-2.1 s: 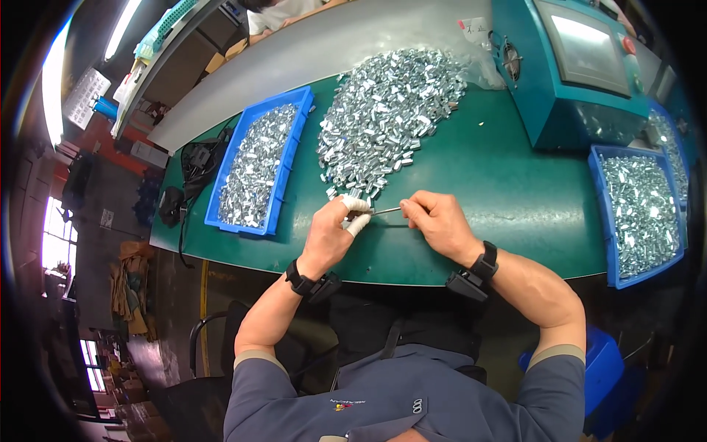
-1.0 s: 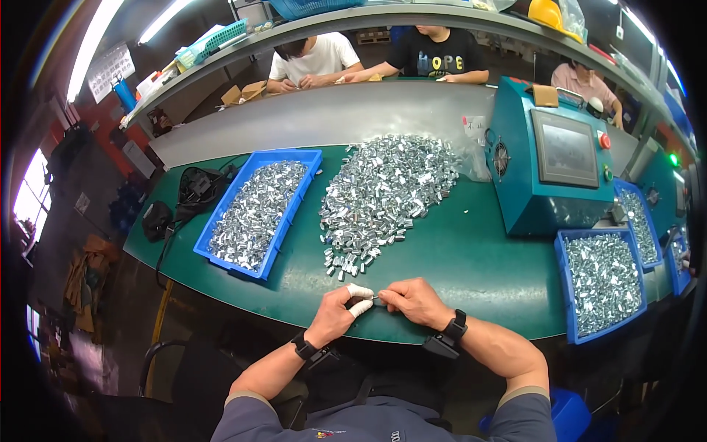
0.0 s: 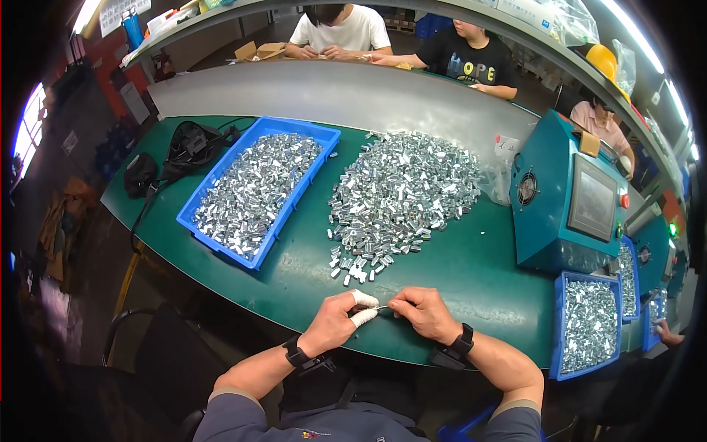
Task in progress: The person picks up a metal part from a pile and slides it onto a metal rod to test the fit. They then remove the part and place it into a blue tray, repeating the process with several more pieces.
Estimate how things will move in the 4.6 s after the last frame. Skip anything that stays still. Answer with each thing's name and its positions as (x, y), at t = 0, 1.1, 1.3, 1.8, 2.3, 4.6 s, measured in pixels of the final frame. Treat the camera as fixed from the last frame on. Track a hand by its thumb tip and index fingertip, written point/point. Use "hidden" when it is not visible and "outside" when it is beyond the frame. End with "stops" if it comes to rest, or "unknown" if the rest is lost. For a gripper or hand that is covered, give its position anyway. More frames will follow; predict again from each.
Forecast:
thin metal rod: (384, 306) (378, 292) (377, 290) (375, 285) (376, 289) (384, 303)
small silver metal sleeve: hidden hidden hidden (332, 268) (357, 286) (373, 306)
left hand: (374, 312)/(375, 303) (320, 245)/(328, 229) (313, 250)/(319, 239) (326, 272)/(329, 263) (356, 294)/(359, 283) (375, 311)/(373, 302)
right hand: (391, 303)/(394, 307) (393, 285)/(392, 299) unknown

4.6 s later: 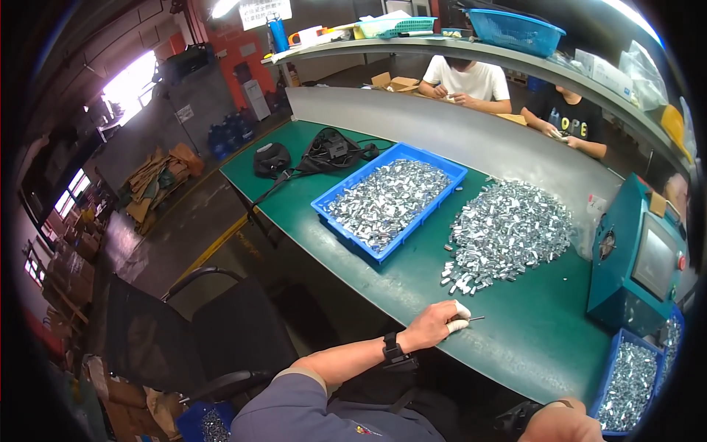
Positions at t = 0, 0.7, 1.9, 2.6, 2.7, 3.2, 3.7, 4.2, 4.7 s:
thin metal rod: (476, 318) (477, 319) (469, 325) (477, 305) (477, 306) (474, 305) (484, 303) (478, 310) (479, 312)
small silver metal sleeve: hidden hidden hidden (445, 248) (445, 248) (461, 284) (470, 301) (471, 309) (471, 311)
left hand: (466, 324)/(467, 316) (467, 324)/(468, 316) (460, 329)/(462, 322) (426, 240)/(431, 229) (438, 251)/(444, 240) (457, 282)/(462, 273) (465, 302)/(467, 295) (467, 308)/(469, 301) (466, 312)/(471, 305)

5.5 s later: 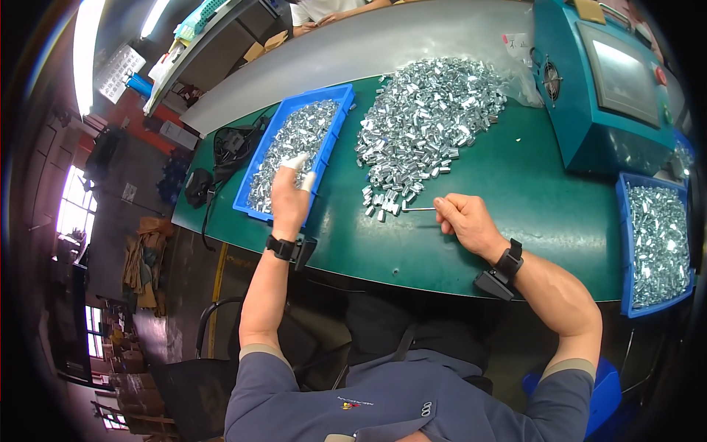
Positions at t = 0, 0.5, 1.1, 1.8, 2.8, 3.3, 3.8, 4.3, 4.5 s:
small silver metal sleeve: hidden (355, 204) (398, 220) (419, 218) hidden hidden hidden hidden hidden
small silver metal sleeve: hidden hidden hidden hidden (358, 199) (394, 214) (414, 217) (420, 220) hidden
left hand: (315, 178)/(312, 159) (351, 210)/(351, 198) (394, 227)/(393, 218) (416, 223)/(415, 217) (352, 206)/(358, 191) (384, 221)/(385, 211) (411, 224)/(412, 214) (418, 224)/(417, 216) (346, 200)/(344, 192)
right hand: (436, 199)/(441, 223) (435, 203)/(441, 224) (428, 213)/(434, 227) (430, 213)/(437, 226) (436, 202)/(440, 224) (431, 210)/(435, 221) (433, 213)/(437, 224) (433, 207)/(438, 228) (438, 198)/(440, 221)

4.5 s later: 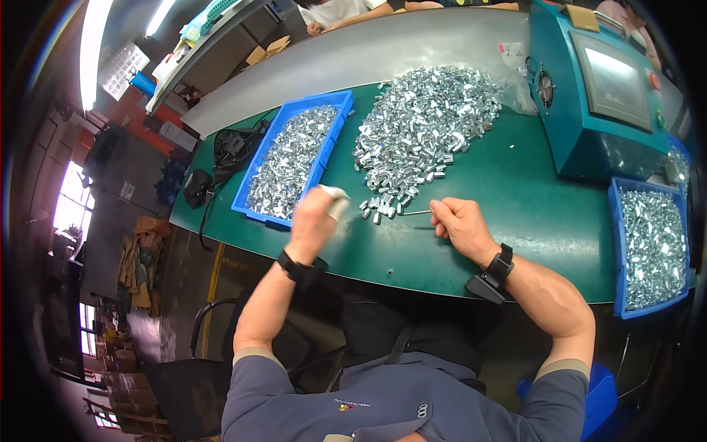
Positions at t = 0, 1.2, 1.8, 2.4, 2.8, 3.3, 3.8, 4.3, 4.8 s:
thin metal rod: (419, 212) (414, 212) (417, 225) (419, 231) (414, 215) (413, 213) (414, 213) (416, 221) (410, 215)
small silver metal sleeve: hidden (399, 213) (411, 226) (414, 232) (350, 202) hidden hidden hidden hidden
small silver metal sleeve: hidden hidden hidden hidden hidden (375, 199) (394, 210) (410, 222) (322, 180)
left hand: (343, 202)/(341, 195) (394, 218)/(396, 209) (407, 231)/(409, 222) (412, 236)/(411, 226) (348, 207)/(345, 199) (371, 197)/(372, 188) (389, 212)/(390, 202) (408, 225)/(409, 216) (326, 187)/(323, 179)
right hand: (433, 202)/(435, 225) (428, 209)/(428, 222) (422, 217)/(428, 238) (423, 222)/(431, 237) (428, 209)/(432, 225) (428, 214)/(425, 218) (429, 214)/(425, 219) (422, 221)/(428, 239) (427, 209)/(428, 232)

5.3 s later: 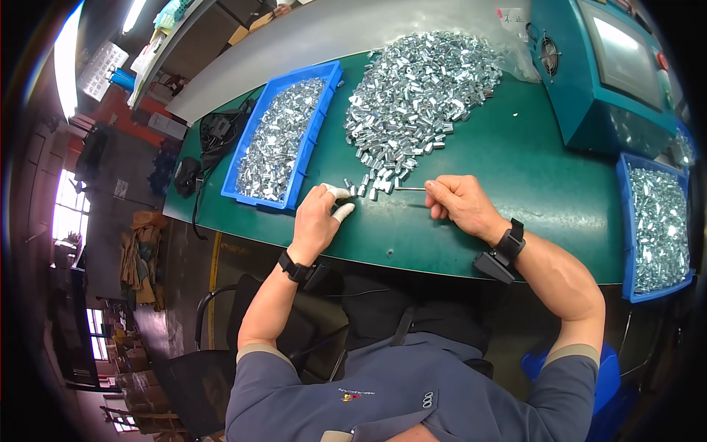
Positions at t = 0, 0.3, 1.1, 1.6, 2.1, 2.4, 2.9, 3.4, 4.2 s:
thin metal rod: (412, 189) (411, 190) (400, 204) (399, 205) (403, 197) (402, 201) stops
small silver metal sleeve: (352, 190) (351, 199) (383, 203) (394, 208) (399, 200) (396, 203) stops
left hand: (348, 207)/(348, 193) (348, 206)/(352, 191) (383, 208)/(384, 197) (385, 212)/(385, 205) (392, 208)/(393, 200) stops
right hand: (428, 182)/(430, 206) (426, 185)/(429, 207) (416, 206)/(422, 217) (408, 202)/(415, 215) (409, 200)/(417, 213) stops

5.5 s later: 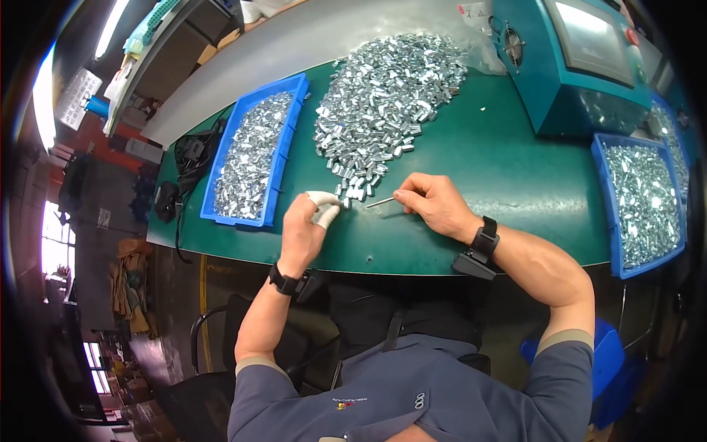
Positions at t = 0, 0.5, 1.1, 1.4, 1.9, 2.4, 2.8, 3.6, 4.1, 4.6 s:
thin metal rod: (381, 202) (372, 204) (385, 203) (380, 205) (380, 205) (380, 205) (375, 207) (392, 190) (385, 202) (390, 191)
small silver metal sleeve: (340, 203) (357, 211) (374, 208) (370, 209) (370, 209) (370, 208) (361, 213) hidden hidden hidden
small silver metal sleeve: hidden hidden hidden hidden hidden hidden hidden (334, 199) (347, 201) (374, 201)
left hand: (334, 208)/(333, 199) (357, 215)/(355, 208) (372, 214)/(370, 207) (370, 214)/(369, 207) (368, 215)/(368, 207) (370, 214)/(368, 206) (362, 217)/(360, 210) (324, 204)/(319, 190) (345, 206)/(343, 191) (370, 206)/(369, 197)
right hand: (397, 193)/(401, 200) (385, 195)/(393, 200) (385, 194)/(397, 208) (383, 199)/(390, 203) (383, 203)/(392, 206) (383, 200)/(395, 211) (379, 200)/(386, 201) (404, 174)/(408, 186) (397, 185)/(402, 193) (402, 176)/(405, 186)

